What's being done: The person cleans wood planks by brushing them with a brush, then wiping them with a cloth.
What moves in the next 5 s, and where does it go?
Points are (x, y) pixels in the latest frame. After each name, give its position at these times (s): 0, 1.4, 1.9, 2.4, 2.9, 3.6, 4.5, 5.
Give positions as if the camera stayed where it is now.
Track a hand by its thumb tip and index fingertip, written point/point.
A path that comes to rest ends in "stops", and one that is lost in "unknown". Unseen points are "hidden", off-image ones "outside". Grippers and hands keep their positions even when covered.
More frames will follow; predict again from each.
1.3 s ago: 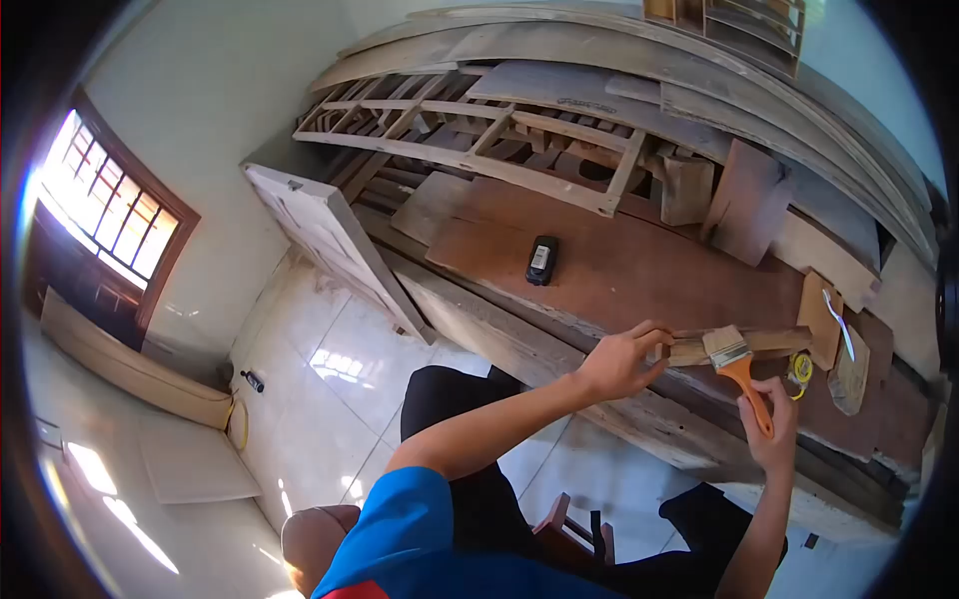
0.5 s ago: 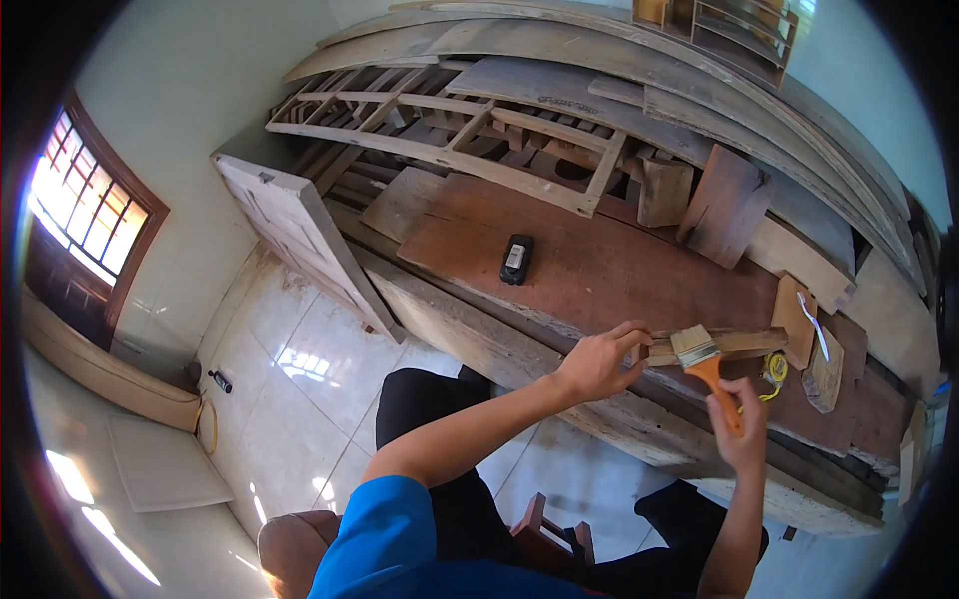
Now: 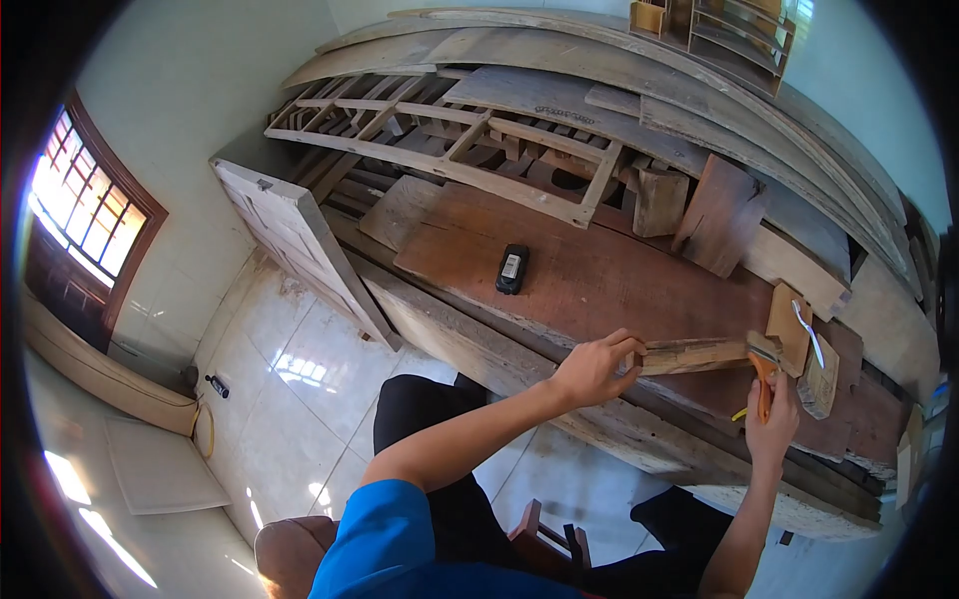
orange-handled paintbrush: (764, 367) (755, 368) (733, 368) (719, 374) (735, 367) (790, 382) (754, 364) (753, 356)
left hand: (637, 372)/(640, 352) (643, 365)/(644, 351) (641, 366)/(645, 350) (638, 371)/(643, 353) (652, 358)/(645, 348) stops
right hand: (755, 384)/(767, 384) (751, 388)/(761, 383) (730, 394)/(741, 387) (723, 402)/(732, 393) (731, 391)/(739, 385) (830, 368)/(817, 349) (770, 378)/(770, 372) (770, 373)/(767, 368)

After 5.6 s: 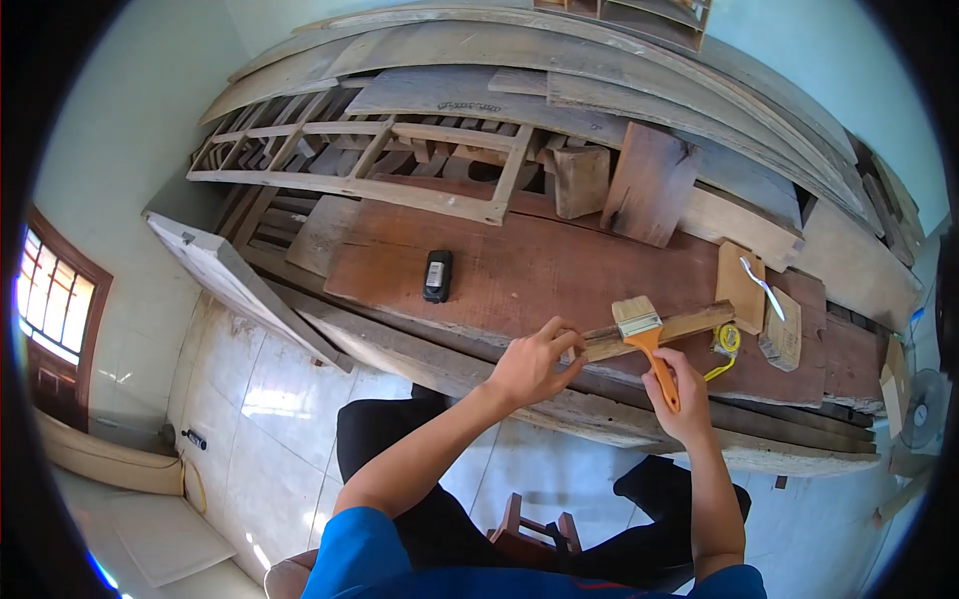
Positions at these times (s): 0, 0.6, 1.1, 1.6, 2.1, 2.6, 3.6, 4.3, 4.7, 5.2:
orange-handled paintbrush: (647, 343) (663, 338) (709, 338) (661, 348) (698, 342) (682, 353) (676, 364) (660, 368) (644, 363) (661, 361)
weathered short wood plank: (656, 329) (653, 329) (651, 331) (653, 330) (657, 330) (657, 331) (668, 334) (679, 332) (679, 330) (672, 335)
left hand: (581, 361)/(577, 348) (580, 362)/(576, 348) (579, 361)/(576, 347) (580, 361)/(578, 347) (580, 360)/(579, 347) (579, 362)/(578, 349) (574, 362)/(581, 347) (594, 354)/(592, 335) stops
right hand: (649, 375)/(660, 354) (676, 363)/(681, 347) (705, 360)/(713, 354) (670, 382)/(676, 367) (705, 368)/(712, 356) (671, 378)/(679, 370) (674, 387)/(684, 378) (660, 393)/(668, 384) (640, 395)/(648, 384) (657, 390)/(666, 375)

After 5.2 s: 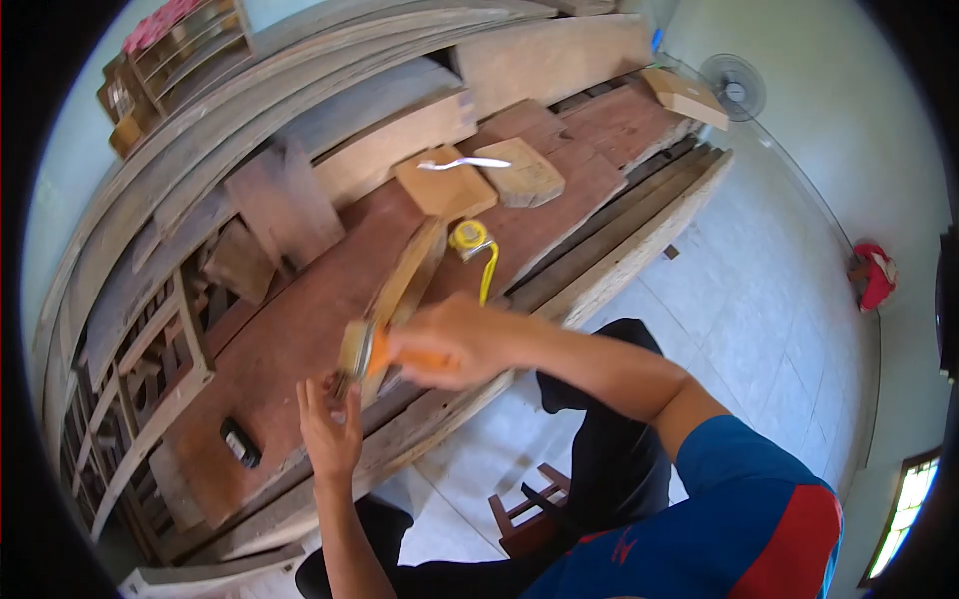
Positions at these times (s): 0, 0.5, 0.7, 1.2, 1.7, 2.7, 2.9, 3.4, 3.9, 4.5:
orange-handled paintbrush: (385, 352) (400, 297) (391, 317) (404, 333) (410, 325) (403, 307) (411, 327) (414, 257) (385, 303) (406, 293)
weathered short wood plank: (397, 304) (384, 313) (386, 312) (390, 313) (389, 313) (390, 309) (396, 303) (396, 302) (390, 303) (380, 323)
left hand: (353, 392)/(332, 376) (357, 391)/(320, 361) (350, 393)/(328, 369) (348, 402)/(337, 388) (360, 408)/(342, 393) (348, 401)/(340, 398) (337, 385)/(333, 386) (341, 367)/(334, 373) (342, 366)/(335, 365) (171, 510)/(134, 492)
right hand: (410, 376)/(405, 354) (419, 318)/(417, 298) (409, 347)/(383, 323) (420, 362)/(422, 340) (433, 340)/(430, 323) (422, 339)/(419, 318) (431, 333)/(421, 323) (415, 271)/(424, 257) (401, 324)/(397, 310) (417, 293)/(422, 289)

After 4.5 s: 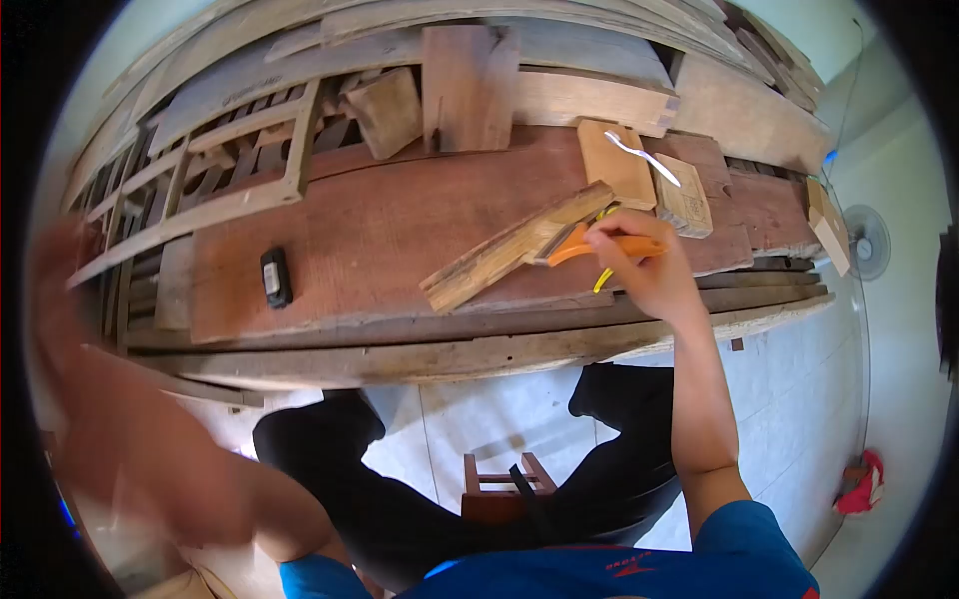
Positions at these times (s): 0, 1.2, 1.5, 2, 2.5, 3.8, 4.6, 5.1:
orange-handled paintbrush: (578, 243) (561, 257) (569, 239) (557, 278) (541, 282) (548, 294) (509, 331) (504, 323)
left hand: (194, 346)/(145, 294) (416, 358)/(361, 293) (443, 327)/(427, 283) (452, 306)/(439, 276) (456, 305)/(447, 273) (440, 314)/(435, 284) (444, 308)/(433, 279) (439, 311)/(433, 276)
right hand: (591, 249)/(594, 249) (572, 266)/(571, 257) (574, 261)/(573, 244) (547, 299)/(563, 283) (545, 307)/(555, 296) (563, 304)/(561, 292) (524, 330)/(515, 325) (521, 331)/(524, 320)

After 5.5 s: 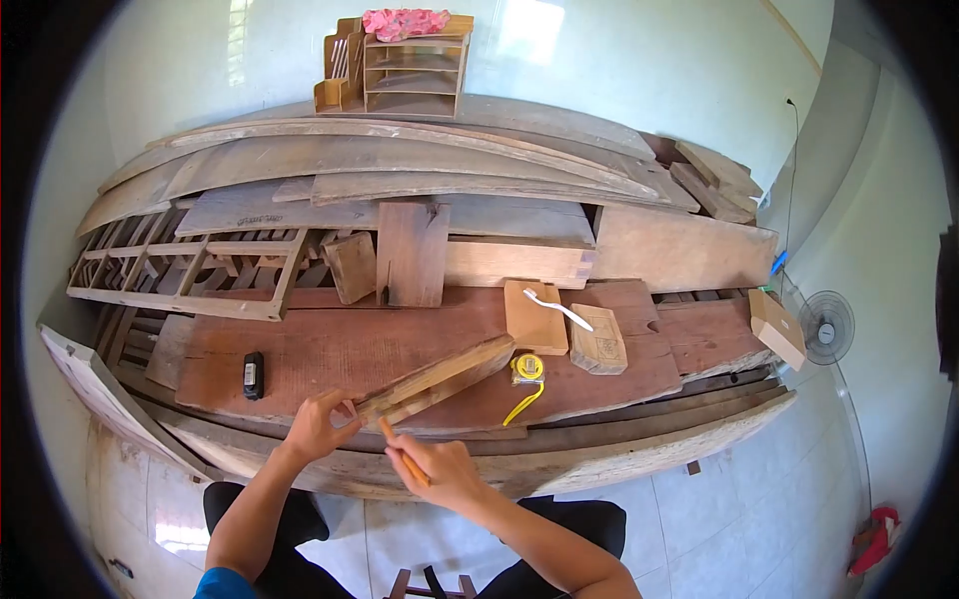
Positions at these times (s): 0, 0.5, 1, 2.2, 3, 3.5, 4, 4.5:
orange-handled paintbrush: (391, 439) (393, 433) (415, 399) (427, 376) (477, 357) (450, 388) (455, 391) (452, 370)
weathered short wood plank: (436, 380) (433, 374) (425, 374) (421, 368) (419, 367) (426, 377) stops
left hand: (362, 422)/(360, 396) (353, 402)/(352, 389) (348, 394)/(350, 378) (345, 391)/(344, 376) (345, 394)/(342, 382) (351, 413)/(350, 401) (357, 403)/(353, 394) (359, 407)/(352, 399)
right hand: (392, 452)/(396, 450) (395, 449)/(396, 441) (422, 413)/(423, 409) (434, 387)/(431, 385) (476, 367)/(477, 360) (454, 397)/(448, 387) (457, 396)/(454, 389) (453, 396)/(447, 385)

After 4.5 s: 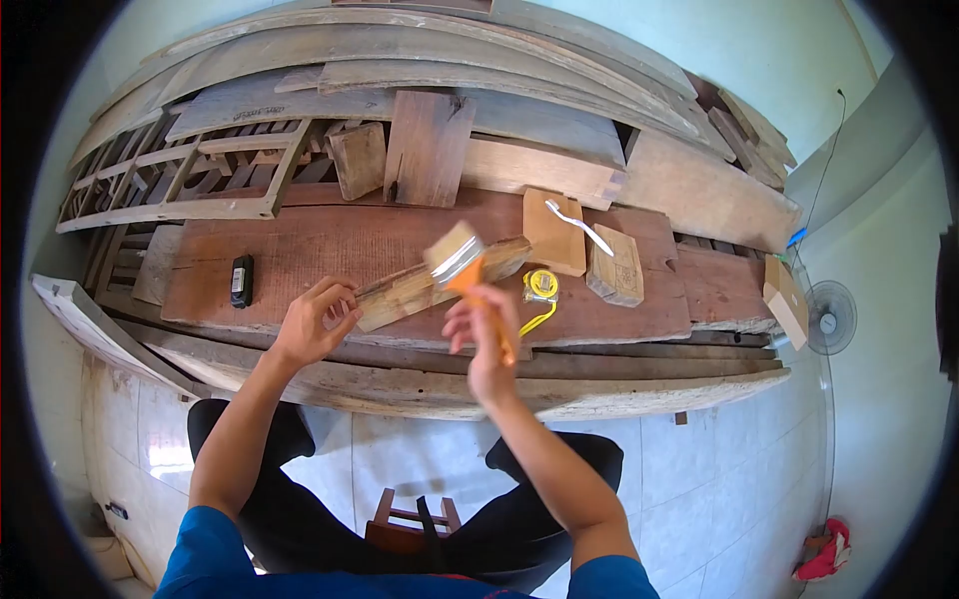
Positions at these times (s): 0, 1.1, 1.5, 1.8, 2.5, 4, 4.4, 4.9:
orange-handled paintbrush: (468, 279) (440, 307) (434, 306) (407, 324) (478, 293) (430, 299) (433, 292) (428, 289)
right hand: (465, 309)/(459, 296) (431, 325)/(441, 314) (432, 320)/(447, 310) (397, 352)/(409, 340) (461, 309)/(479, 302) (416, 321)/(434, 302) (418, 324)/(438, 302) (423, 318)/(436, 291)

